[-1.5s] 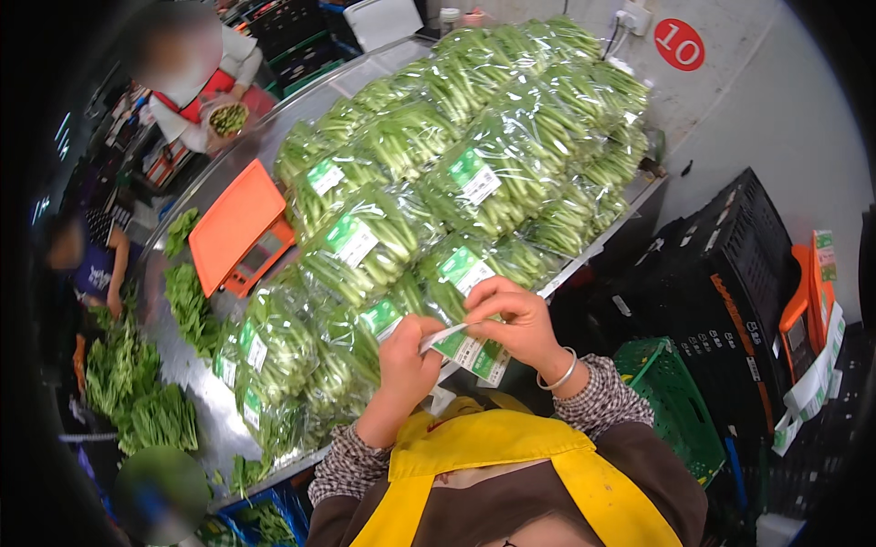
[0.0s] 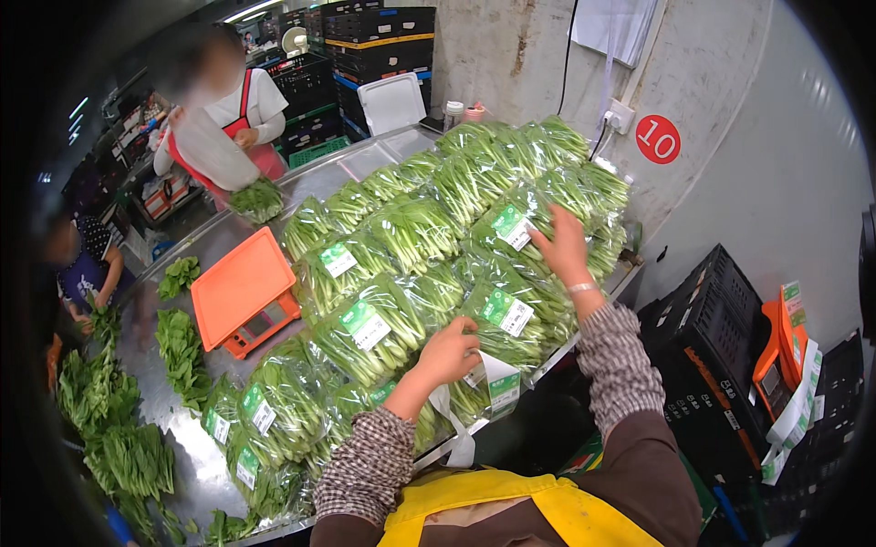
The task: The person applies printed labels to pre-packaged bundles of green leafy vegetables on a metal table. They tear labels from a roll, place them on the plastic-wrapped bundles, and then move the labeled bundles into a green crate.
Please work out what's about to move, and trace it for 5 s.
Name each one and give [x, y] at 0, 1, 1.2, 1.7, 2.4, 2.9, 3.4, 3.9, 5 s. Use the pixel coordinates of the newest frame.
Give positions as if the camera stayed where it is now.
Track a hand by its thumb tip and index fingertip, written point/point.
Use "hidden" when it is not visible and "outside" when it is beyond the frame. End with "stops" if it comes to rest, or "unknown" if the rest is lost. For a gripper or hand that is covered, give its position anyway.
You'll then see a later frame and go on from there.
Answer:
strip of green and white labels: [498, 383] [488, 402] [471, 400] [447, 378] [453, 347] [471, 350] [478, 355] [464, 388] [515, 306]
green and white label: hidden hidden hidden [449, 361] [417, 205] [420, 219] stops
left hand: [479, 359]/[476, 351] [470, 392]/[479, 376] [465, 399]/[465, 379] [440, 382]/[432, 361] [405, 375]/[398, 371] [420, 375]/[413, 376] [437, 388]/[428, 388] [441, 393]/[438, 388] [479, 284]/[471, 277]
right hand: [535, 237]/[551, 215] [494, 391]/[487, 374] [481, 390]/[476, 375] [463, 367]/[461, 356] [416, 194]/[420, 186] [408, 235]/[405, 207] [523, 205]/[524, 200] [521, 209]/[524, 206] [541, 212]/[542, 212]

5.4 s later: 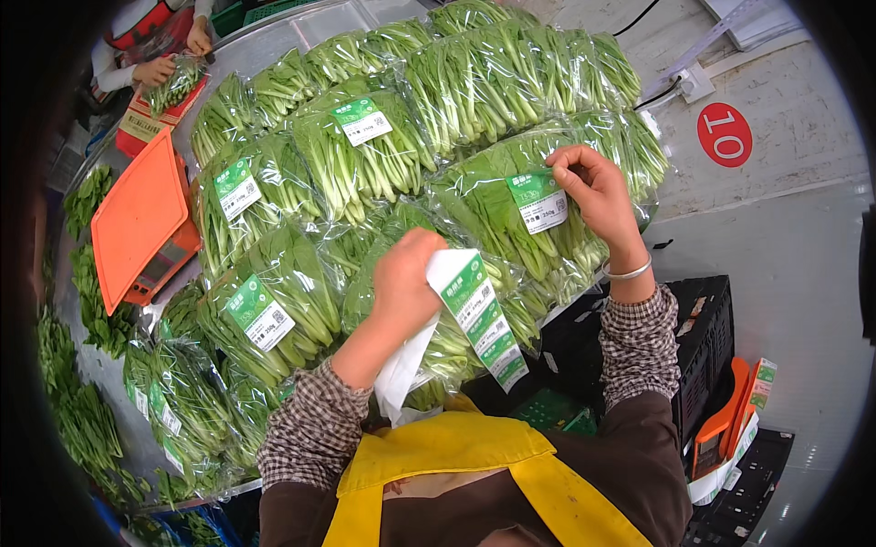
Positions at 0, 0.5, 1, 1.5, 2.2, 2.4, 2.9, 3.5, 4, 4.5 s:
strip of green and white labels: [476, 312] [460, 257] [458, 279] [451, 282] [428, 302] [447, 297] [453, 326] [452, 314] [449, 302] [452, 305]
green and white label: [538, 200] [535, 203] [526, 204] [557, 212] [570, 164] [560, 158] [576, 182] [580, 202] [556, 226] [528, 217]
clear bag of leafy greens: [512, 208] [516, 212] [507, 217] [503, 217] [501, 215] [494, 214] [507, 210] [505, 207] [497, 211] [504, 210]
left hand: [455, 265]/[438, 251] [417, 185]/[424, 177] [396, 192]/[407, 192] [384, 186]/[392, 187] [414, 211]/[395, 222] [404, 205]/[413, 216] [436, 263]/[403, 250] [424, 225]/[411, 228] [428, 213]/[414, 218] [436, 214]/[417, 222]
right hand: [557, 171]/[557, 171] [552, 174]/[554, 173] [537, 175]/[538, 172] [591, 198]/[589, 195] [587, 180]/[588, 159] [575, 177]/[584, 155] [579, 179]/[581, 167] [583, 183]/[582, 169] [555, 210]/[564, 189] [540, 207]/[575, 178]

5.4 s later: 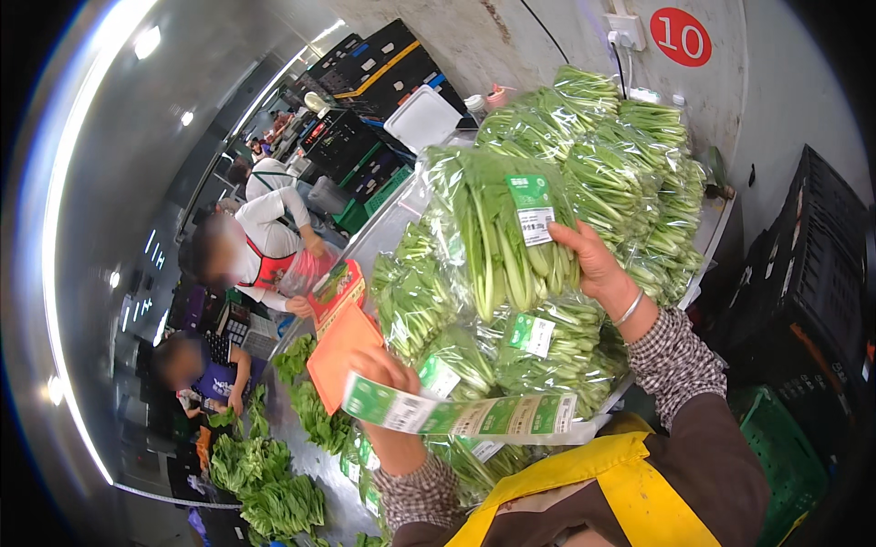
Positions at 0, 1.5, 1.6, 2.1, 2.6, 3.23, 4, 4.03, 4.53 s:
strip of green and white labels: [458, 416] [493, 486] [508, 476] hidden hidden hidden [439, 470] [444, 458] [440, 412]
green and white label: [531, 209] hidden hidden hidden hidden hidden hidden hidden [473, 345]
clear bag of leafy greens: [504, 232] [411, 458] [424, 465] [464, 492] [465, 494] [459, 498] [479, 435] [483, 426] [512, 344]
left hand: [354, 369]/[375, 380] [407, 432]/[438, 408] [417, 438]/[446, 415] [436, 448]/[462, 427] [444, 457]/[468, 438] [460, 446]/[486, 427] [461, 398]/[474, 381] [455, 386]/[468, 369] [419, 335]/[431, 328]
right hand: [547, 230]/[534, 216] [474, 412]/[470, 405] [480, 417]/[478, 414] [506, 459]/[503, 455] [518, 475]/[519, 473] [527, 482]/[505, 460] [554, 425]/[552, 429] [570, 405]/[566, 409] [668, 316]/[645, 322]

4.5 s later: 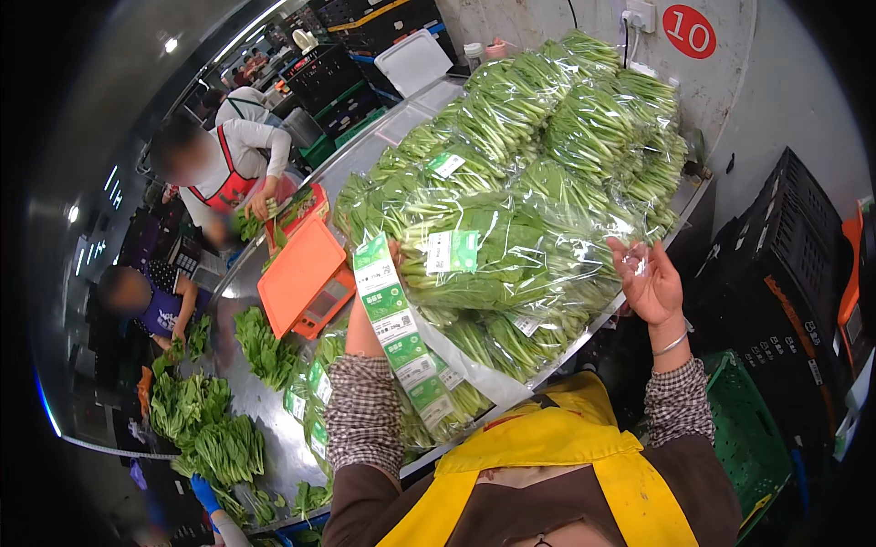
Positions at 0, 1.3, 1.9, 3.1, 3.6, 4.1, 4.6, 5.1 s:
strip of green and white labels: [400, 335] [406, 344] [402, 335] [398, 313] [402, 311] [411, 310] [421, 318] [421, 307]
green and white label: [452, 252] [448, 253] [450, 251] [447, 263] [447, 258] [454, 263] [457, 269] [453, 271]
left hand: [389, 244]/[401, 241] [377, 246]/[389, 249] [381, 242]/[394, 248] [359, 228]/[374, 222] [377, 218]/[389, 215] [380, 219]/[391, 213] [385, 235]/[388, 221] [371, 229]/[377, 220]
right hand: [654, 243]/[634, 242] [614, 262]/[596, 266] [581, 253]/[582, 230] [526, 222]/[517, 200] [511, 210]/[509, 200] [507, 216]/[509, 210] [509, 228]/[513, 214] [508, 227]/[513, 219]

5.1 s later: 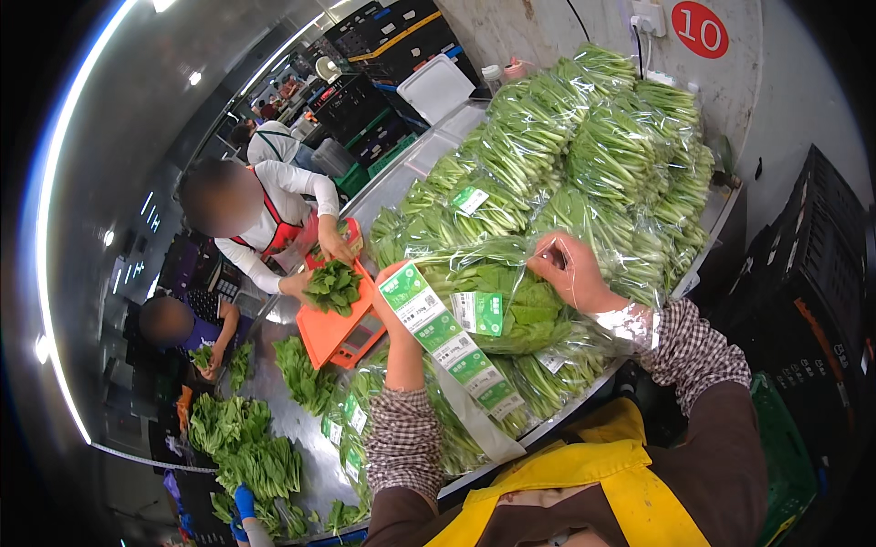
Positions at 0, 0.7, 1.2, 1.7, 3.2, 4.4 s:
strip of green and white labels: [449, 345] [449, 344] [448, 343] [457, 344] [473, 348] [471, 348]
green and white label: [478, 312] [477, 313] [476, 313] [479, 319] [498, 321] [498, 320]
clear bag of leafy greens: [504, 301] [498, 299] [500, 297] [498, 301] [521, 305] [530, 310]
left hand: [398, 271]/[404, 263] [396, 270]/[401, 267] [397, 272]/[403, 267] [406, 277]/[409, 265] [414, 278]/[421, 267] [433, 271]/[429, 268]
right hand: [529, 267]/[534, 258] [531, 261]/[532, 244] [524, 272]/[524, 256] [525, 286]/[525, 282] [530, 304]/[513, 291] [526, 308]/[509, 299]

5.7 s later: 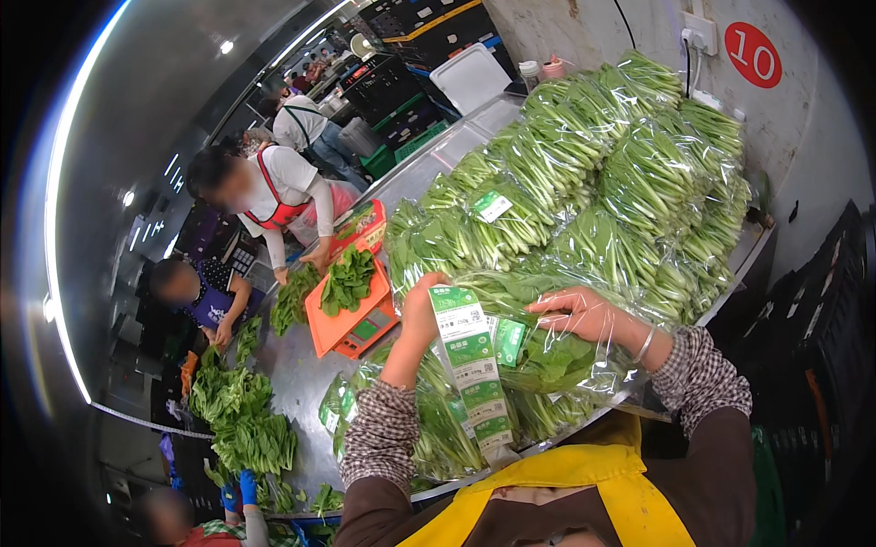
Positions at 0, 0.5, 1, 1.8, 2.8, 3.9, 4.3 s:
strip of green and white labels: [472, 366] [458, 363] [441, 357] [576, 342] [403, 227] [509, 344] [519, 366]
green and white label: [506, 341] [490, 330] [487, 332] hidden [505, 265] hidden hidden
clear bag of leafy greens: [537, 335] [529, 326] [542, 327] [593, 331] [484, 195] [566, 297] [571, 275]
left hand: [457, 297]/[446, 284] [427, 284]/[436, 273] [424, 270]/[427, 255] [609, 256]/[610, 240] [339, 138]/[351, 128] [481, 311]/[489, 309] [500, 338]/[484, 316]
right hand: [540, 327]/[525, 312] [566, 296]/[558, 282] [728, 378]/[724, 370] [612, 408]/[618, 370] [561, 10]/[569, 23] [565, 200]/[577, 210] [584, 220]/[596, 223]

